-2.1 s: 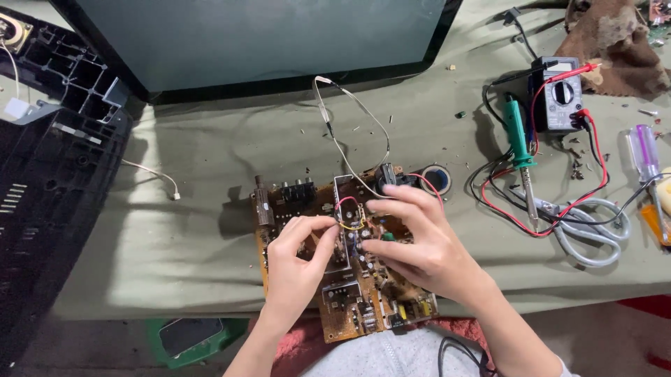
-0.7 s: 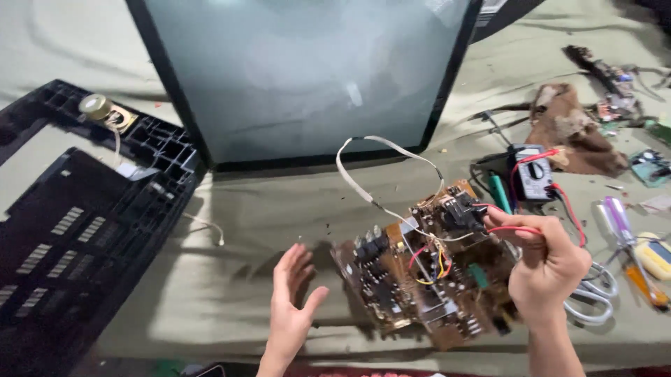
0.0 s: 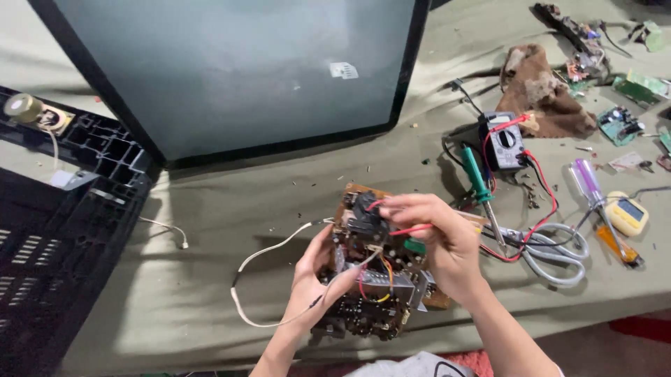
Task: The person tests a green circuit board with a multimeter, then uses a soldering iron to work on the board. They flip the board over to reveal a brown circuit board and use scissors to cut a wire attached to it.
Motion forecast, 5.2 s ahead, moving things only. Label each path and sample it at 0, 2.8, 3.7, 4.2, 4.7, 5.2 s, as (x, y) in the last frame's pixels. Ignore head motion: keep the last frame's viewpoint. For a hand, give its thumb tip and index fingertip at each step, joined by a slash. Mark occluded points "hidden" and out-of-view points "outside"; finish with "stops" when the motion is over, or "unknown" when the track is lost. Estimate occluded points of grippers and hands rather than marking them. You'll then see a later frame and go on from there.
brown circuit board: (380, 267) (322, 258) (344, 241) (333, 242) (352, 232) (362, 226)
green soldering iron: (480, 188) (480, 188) outside (619, 184) (629, 189) (621, 182)
yellow digital timer: (626, 214) (626, 214) (626, 214) (612, 220) (602, 237) (602, 237)
left hand: (358, 269)/(337, 224) (263, 264)/(265, 267) (286, 241)/(282, 245) (277, 236)/(280, 245) (307, 222)/(303, 239) (329, 228)/(323, 241)
right hand: (423, 228)/(391, 218) outside outside outside/(662, 182) outside (599, 255)/(602, 245)

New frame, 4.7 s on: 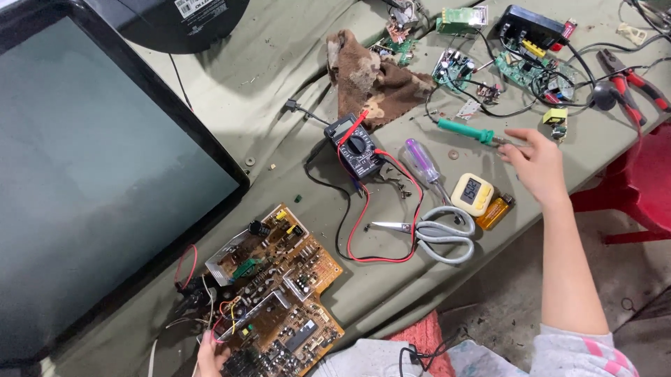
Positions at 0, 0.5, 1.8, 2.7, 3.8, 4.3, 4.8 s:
brown circuit board: (268, 295) (268, 295) (248, 308) (246, 313) (244, 307) stops
grey-handled scissors: (428, 231) (424, 231) (379, 305) (267, 365) outside outside (306, 356)
left hand: (215, 320)/(225, 329) (231, 325)/(238, 330) outside/(191, 368) (193, 347)/(206, 339) (196, 351)/(203, 325) (201, 353)/(208, 329) (206, 355)/(211, 329)
right hand: (511, 154)/(507, 147) (461, 237)/(462, 223) (367, 323)/(371, 314) outside outside outside (311, 373)/(308, 358)

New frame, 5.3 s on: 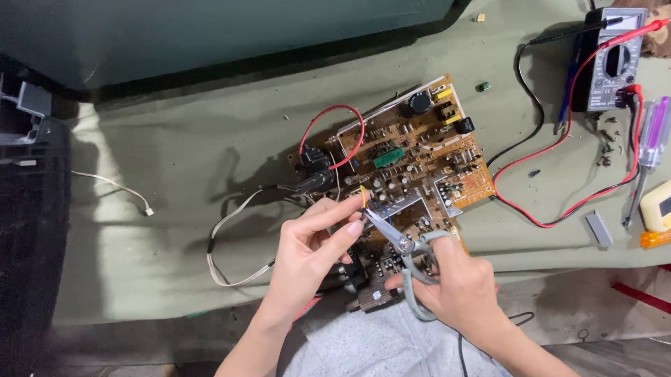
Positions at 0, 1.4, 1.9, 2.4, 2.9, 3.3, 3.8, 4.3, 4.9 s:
right hand: (389, 280)/(433, 256) (387, 270)/(427, 256) (386, 286)/(429, 264) (379, 282)/(432, 252) (377, 286)/(424, 263) (376, 286)/(425, 269) (378, 284)/(432, 274) (390, 274)/(434, 253) (383, 278)/(441, 262)

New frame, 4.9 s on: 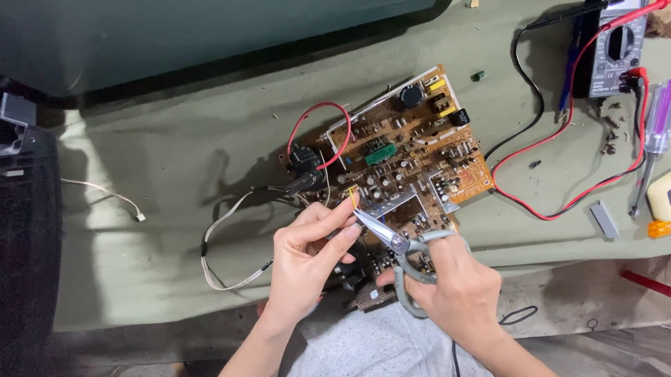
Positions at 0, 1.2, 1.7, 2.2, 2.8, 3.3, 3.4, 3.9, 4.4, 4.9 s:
grey-handled scissors: (408, 256) (546, 160) (545, 167) stops
left hand: (357, 231)/(354, 199) (352, 231)/(359, 209) (359, 224)/(364, 210) (343, 219)/(344, 216) (349, 219)/(346, 207) (346, 219)/(344, 210) (346, 219)/(346, 213) (359, 233)/(366, 228) (359, 231)/(360, 228) (329, 219)/(324, 204)
right hand: (378, 276)/(436, 258) (529, 178)/(566, 167) (397, 219)/(379, 188) (364, 201)/(357, 200) (366, 201)/(362, 199) (362, 212)/(357, 203) (363, 212)/(360, 205) (382, 230)/(397, 237) (369, 226)/(371, 223) (390, 225)/(391, 208)

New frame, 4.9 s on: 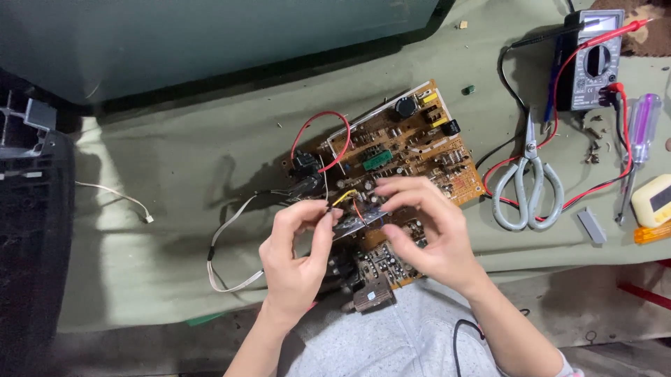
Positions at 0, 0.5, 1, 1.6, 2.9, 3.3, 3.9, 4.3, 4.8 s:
left hand: (328, 219)/(323, 206) (354, 230)/(356, 224) (362, 229)/(361, 227) (363, 229)/(364, 224) (359, 220)/(364, 220) (357, 221)/(361, 213) (363, 227)/(368, 222) (365, 227)/(369, 223) (370, 230)/(375, 229)
right hand: (384, 225)/(384, 210) (373, 225)/(372, 223) (376, 227)/(376, 227) (378, 223)/(371, 222) (377, 216)/(373, 215) (382, 213)/(376, 211) (376, 226)/(377, 227) (377, 229)/(381, 232) (388, 230)/(393, 234)

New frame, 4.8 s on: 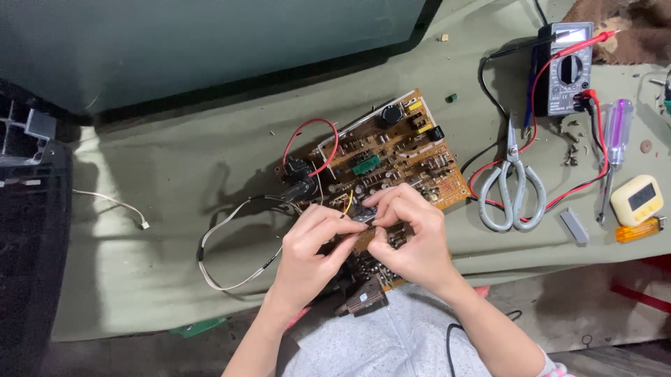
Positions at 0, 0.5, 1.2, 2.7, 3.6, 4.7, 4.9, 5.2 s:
grey-handled scissors: (513, 177) (513, 177) (513, 177) (435, 258) (431, 262) (409, 255) stops
left hand: (359, 230)/(364, 228) (361, 234)/(360, 223) (359, 237)/(359, 222) (333, 239)/(313, 226) (341, 237)/(327, 225) (341, 233)/(331, 215) stops
right hand: (377, 230)/(382, 233) (422, 206)/(437, 213) (448, 205)/(449, 201) (430, 262)/(443, 234) (416, 281)/(446, 245) (393, 275)/(432, 242) (392, 277)/(431, 241) (410, 276)/(436, 248)

